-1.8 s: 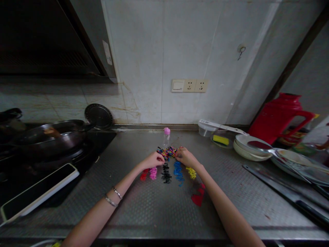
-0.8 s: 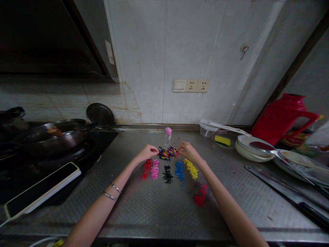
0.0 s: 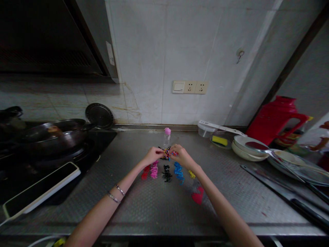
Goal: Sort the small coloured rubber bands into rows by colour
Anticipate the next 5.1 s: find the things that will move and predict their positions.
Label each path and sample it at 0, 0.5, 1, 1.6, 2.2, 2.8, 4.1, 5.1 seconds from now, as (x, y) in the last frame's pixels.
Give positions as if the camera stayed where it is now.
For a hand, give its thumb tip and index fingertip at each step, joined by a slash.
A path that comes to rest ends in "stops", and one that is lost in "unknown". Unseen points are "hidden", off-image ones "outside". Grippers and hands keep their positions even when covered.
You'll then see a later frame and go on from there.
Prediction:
black rubber band: (168, 153) (169, 164) hidden hidden hidden hidden hidden hidden
yellow rubber band: hidden hidden (173, 156) (188, 160) (184, 158) (185, 155) hidden hidden
left hand: (165, 155)/(167, 154) (160, 153)/(161, 153) (173, 156)/(174, 157) (187, 160)/(189, 160) (183, 159)/(185, 160) (184, 156)/(185, 157) (148, 150)/(148, 152) (148, 152)/(149, 154)
right hand: (171, 155)/(169, 155) (171, 164)/(169, 164) (195, 157)/(193, 157) (198, 157)/(196, 157) (196, 163)/(194, 163) (196, 162)/(194, 163) (193, 158)/(190, 157) (184, 147)/(180, 146)

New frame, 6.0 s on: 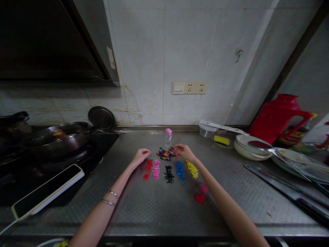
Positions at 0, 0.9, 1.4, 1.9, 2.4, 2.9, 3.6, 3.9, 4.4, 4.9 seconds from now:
red rubber band: (174, 148) (153, 154) (150, 153) (149, 155) (150, 159) hidden hidden hidden hidden hidden
left hand: (151, 153)/(152, 153) (153, 156)/(155, 156) (150, 154)/(150, 156) (149, 156)/(149, 158) (150, 159)/(151, 160) (145, 155)/(147, 156) (150, 156)/(152, 157) (160, 156)/(161, 155) (165, 154)/(167, 155) (167, 151)/(167, 151)
right hand: (176, 151)/(173, 148) (160, 156)/(154, 153) (156, 155)/(150, 151) (153, 156)/(149, 152) (157, 156)/(152, 152) (155, 155)/(150, 152) (193, 155)/(190, 152) (191, 156)/(188, 154) stops

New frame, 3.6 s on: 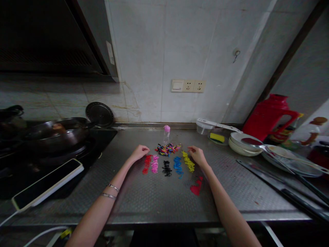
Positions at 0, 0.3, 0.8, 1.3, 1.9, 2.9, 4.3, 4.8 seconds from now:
red rubber band: hidden hidden (164, 148) (165, 147) (158, 147) (149, 153) (149, 155) hidden
left hand: (149, 151)/(150, 152) (159, 151)/(160, 151) (164, 150)/(165, 150) (165, 147)/(165, 147) (159, 148)/(159, 149) (147, 153)/(149, 153) (147, 151)/(148, 150) (146, 149)/(147, 149)
right hand: (190, 151)/(187, 148) (188, 152)/(185, 150) (188, 151)/(184, 150) (188, 151)/(185, 150) (188, 151)/(185, 150) (188, 152)/(185, 151) (189, 152)/(185, 151) (174, 154)/(172, 155)

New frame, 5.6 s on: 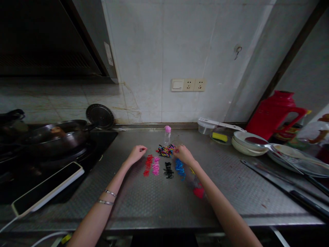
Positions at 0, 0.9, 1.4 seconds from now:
yellow rubber band: (174, 151) (186, 152) (186, 152)
left hand: (146, 150)/(148, 150) (170, 157)/(172, 157) (171, 155)/(172, 156)
right hand: (176, 153)/(174, 154) (189, 153)/(187, 152) (190, 152)/(187, 152)

